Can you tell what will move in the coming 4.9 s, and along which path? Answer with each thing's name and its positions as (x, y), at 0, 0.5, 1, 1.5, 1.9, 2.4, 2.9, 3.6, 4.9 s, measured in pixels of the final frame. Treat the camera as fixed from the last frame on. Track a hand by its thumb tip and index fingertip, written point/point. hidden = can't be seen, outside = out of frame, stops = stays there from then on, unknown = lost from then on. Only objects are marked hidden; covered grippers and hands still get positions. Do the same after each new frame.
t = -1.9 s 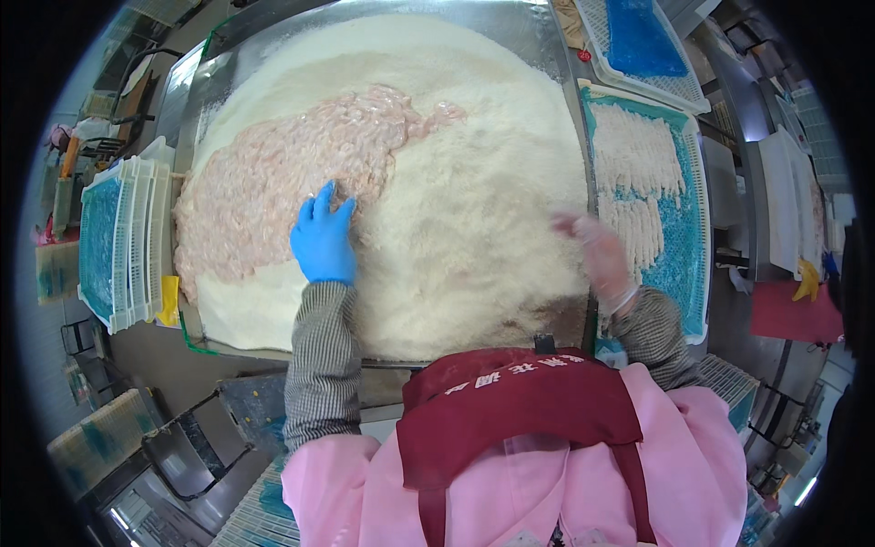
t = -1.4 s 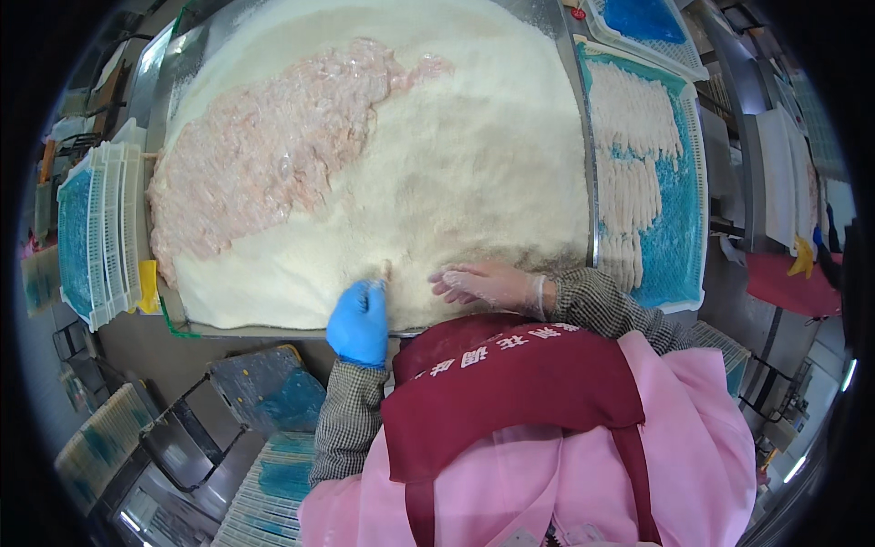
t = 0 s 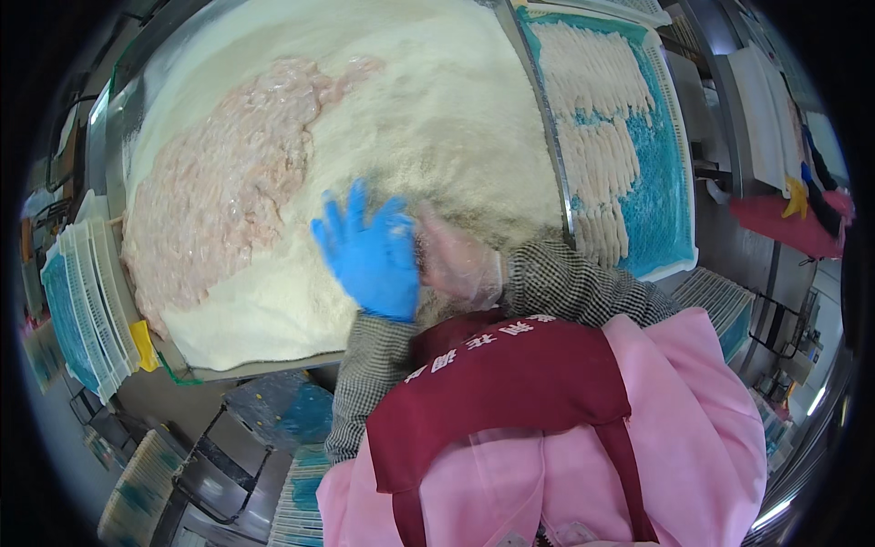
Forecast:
chicken strip: hidden (455, 220) (425, 231) (570, 198) (638, 188) hidden hidden hidden hidden
chicken strip: hidden hidden hidden hidden hidden hidden hidden (248, 225) (334, 242)
left hand: (397, 222)/(385, 197) (410, 254)/(400, 242) (409, 261)/(397, 244) (440, 235)/(407, 180) (397, 259)/(376, 222) (334, 187)/(312, 174) (288, 205)/(284, 211) (255, 207)/(248, 223) (357, 294)/(366, 274)
right hand: (420, 217)/(390, 224) (452, 188)/(429, 188) (428, 192)/(395, 193) (436, 203)/(393, 217) (649, 194)/(625, 191) (607, 199)/(590, 179) (451, 261)/(428, 251) (407, 275)/(389, 269) (424, 255)/(415, 262)

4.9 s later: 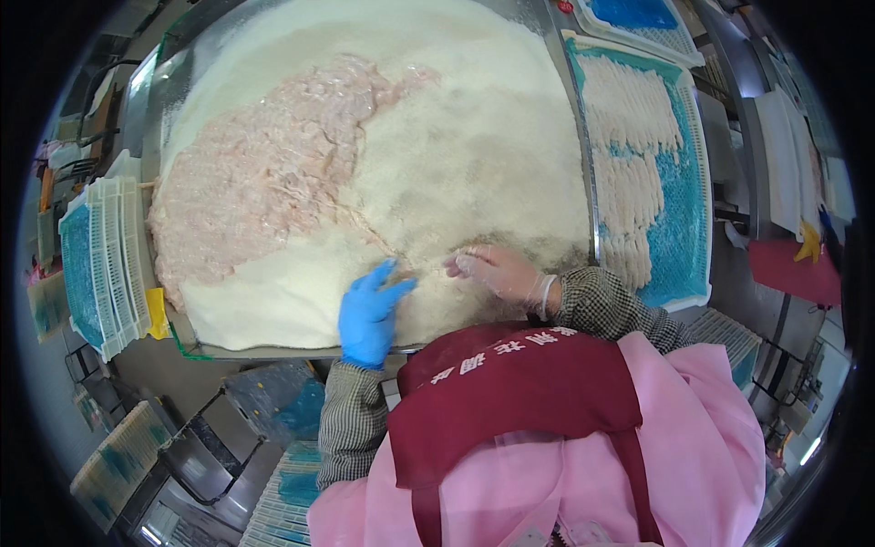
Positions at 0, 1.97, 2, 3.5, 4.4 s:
chicken strip: (373, 235) (420, 211) (416, 216) (659, 91) hidden
left hand: (388, 289)/(400, 271) (408, 241)/(389, 223) (399, 237)/(377, 219) (405, 304)/(389, 274) (297, 227)/(294, 213)
right hand: (459, 261)/(447, 267) (419, 230)/(401, 236) (414, 233)/(396, 239) (666, 81)/(661, 76) (590, 186)/(578, 164)

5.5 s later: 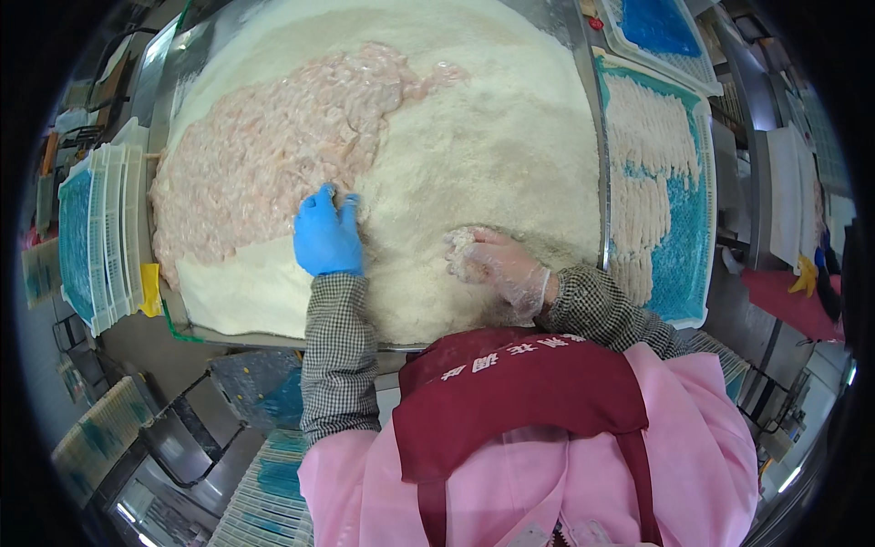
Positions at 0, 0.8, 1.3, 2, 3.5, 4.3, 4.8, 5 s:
chicken strip: (342, 200) (399, 276) (417, 264) (460, 229) hidden hidden hidden hidden
chicken strip: hidden hidden hidden hidden hidden (304, 207) (372, 266) (398, 288)
left hand: (343, 199)/(323, 193) (405, 307)/(380, 286) (398, 265)/(387, 248) (434, 223)/(414, 187) (365, 249)/(347, 234) (296, 219)/(293, 212) (351, 273)/(356, 252) (353, 289)/(351, 273)
right hand: (462, 247)/(447, 238) (431, 285)/(420, 280) (417, 273)/(406, 261) (471, 216)/(434, 225) (516, 259)/(497, 239) (423, 279)/(413, 287) (430, 262)/(419, 274) (445, 256)/(431, 266)

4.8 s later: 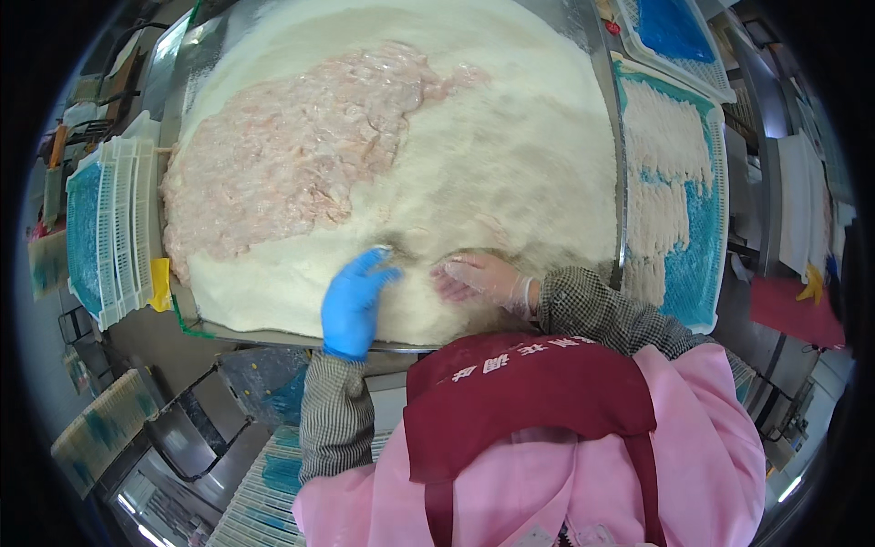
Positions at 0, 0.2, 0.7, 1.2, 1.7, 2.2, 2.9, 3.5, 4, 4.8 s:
chicken strip: (389, 265) (415, 288) (412, 290) (407, 286) (435, 271) (467, 254) (485, 226) (610, 249) (668, 263) hidden
left hand: (367, 272)/(373, 251) (368, 288)/(367, 272) (409, 309)/(397, 305) (375, 283)/(367, 274) (444, 249)/(416, 226) (442, 230)/(435, 211) (464, 259)/(456, 248) (503, 274)/(484, 219) (448, 306)/(431, 266) (318, 209)/(318, 193)
right hand: (448, 263)/(435, 274) (462, 257)/(448, 266) (449, 267)/(439, 279) (448, 257)/(437, 269) (433, 268)/(411, 237) (475, 223)/(448, 234) (490, 208)/(463, 205) (514, 252)/(466, 253) (682, 262)/(671, 249) (556, 262)/(537, 244)

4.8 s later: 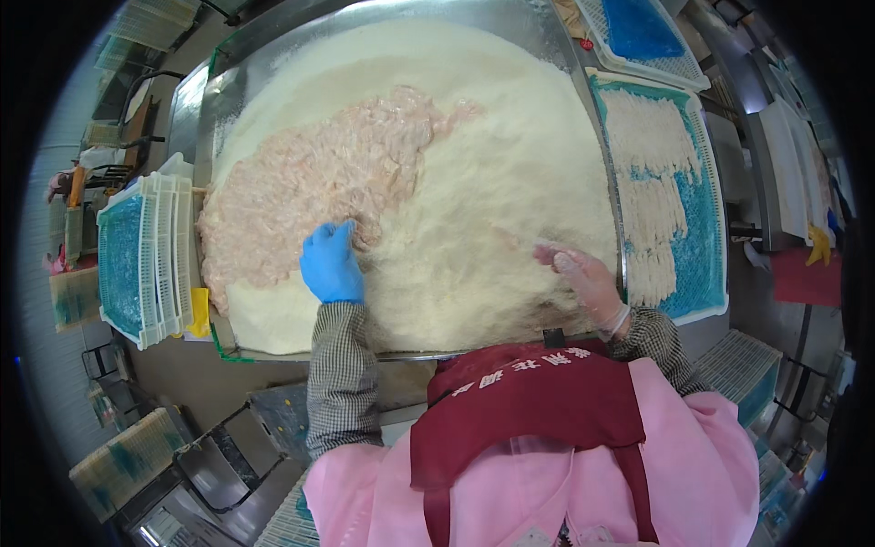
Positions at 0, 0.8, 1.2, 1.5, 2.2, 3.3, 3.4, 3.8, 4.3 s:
long chicken strip: hidden (352, 228) (405, 277) (437, 300) (437, 300) (689, 106) (699, 97) (675, 131) (676, 138)
left hand: (348, 237)/(347, 223) (346, 236)/(353, 221) (432, 324)/(447, 301) (405, 294)/(400, 280) (394, 258)/(379, 249) (455, 307)/(423, 283) (458, 310)/(428, 285) (462, 316)/(427, 289) (465, 316)/(429, 290)
right hand: (558, 258)/(541, 247) (495, 278)/(479, 279) (487, 279)/(473, 282) (460, 267)/(451, 275) (455, 231)/(438, 243) (672, 93)/(663, 96) (683, 104)/(680, 106) (677, 110)/(676, 109) (681, 138)/(683, 134)

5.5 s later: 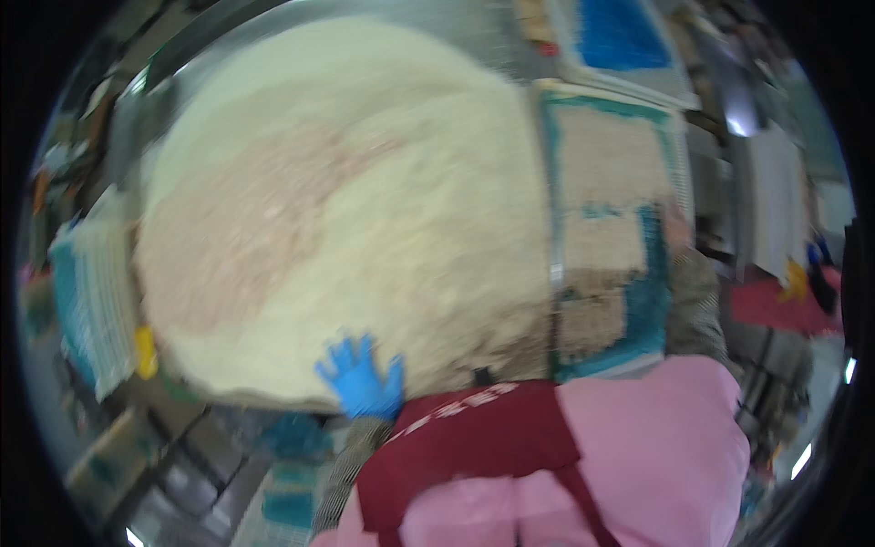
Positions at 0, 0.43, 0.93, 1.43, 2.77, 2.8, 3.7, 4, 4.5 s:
chicken strip: hidden (281, 287) (277, 289) (275, 299) (307, 327) (308, 328) (659, 207) (645, 212) hidden
left hand: (395, 358)/(364, 334) (295, 304)/(279, 288) (312, 339)/(308, 324) (301, 333)/(306, 313) (318, 326)/(297, 304) (319, 324)/(297, 302) (378, 359)/(357, 330) (384, 361)/(362, 333) (306, 274)/(287, 258)
right hand: (659, 216)/(663, 196) (619, 258)/(619, 235) (386, 366)/(378, 356) (368, 345)/(360, 339) (322, 336)/(316, 324) (319, 338)/(311, 329) (664, 200)/(655, 201) (647, 216)/(643, 208) (606, 276)/(602, 255)

